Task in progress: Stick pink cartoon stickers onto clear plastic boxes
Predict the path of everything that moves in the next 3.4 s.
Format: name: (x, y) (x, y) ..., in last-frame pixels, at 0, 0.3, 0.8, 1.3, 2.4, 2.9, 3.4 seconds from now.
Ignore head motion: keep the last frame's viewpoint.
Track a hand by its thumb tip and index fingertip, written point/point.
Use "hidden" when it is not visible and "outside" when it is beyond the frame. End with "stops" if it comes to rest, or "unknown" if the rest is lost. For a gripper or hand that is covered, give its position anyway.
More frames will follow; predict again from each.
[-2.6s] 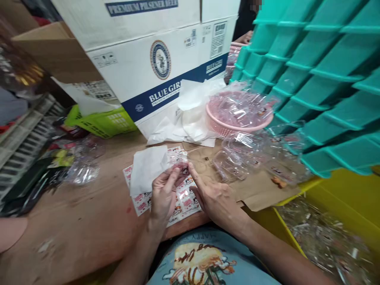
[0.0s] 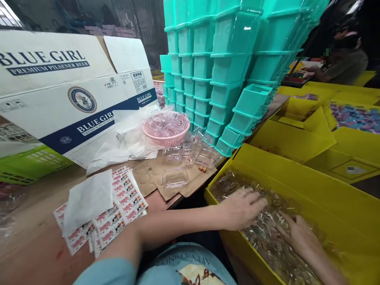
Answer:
clear plastic box: (175, 178) (168, 172) hidden hidden hidden hidden hidden
clear plastic box: (205, 159) (203, 158) (206, 159) (231, 181) hidden hidden hidden
right hand: (272, 213)/(273, 209) (213, 160)/(206, 150) (216, 164)/(210, 154) (238, 178)/(232, 177) (221, 167)/(216, 160) (265, 186)/(260, 172) (208, 141)/(204, 132)

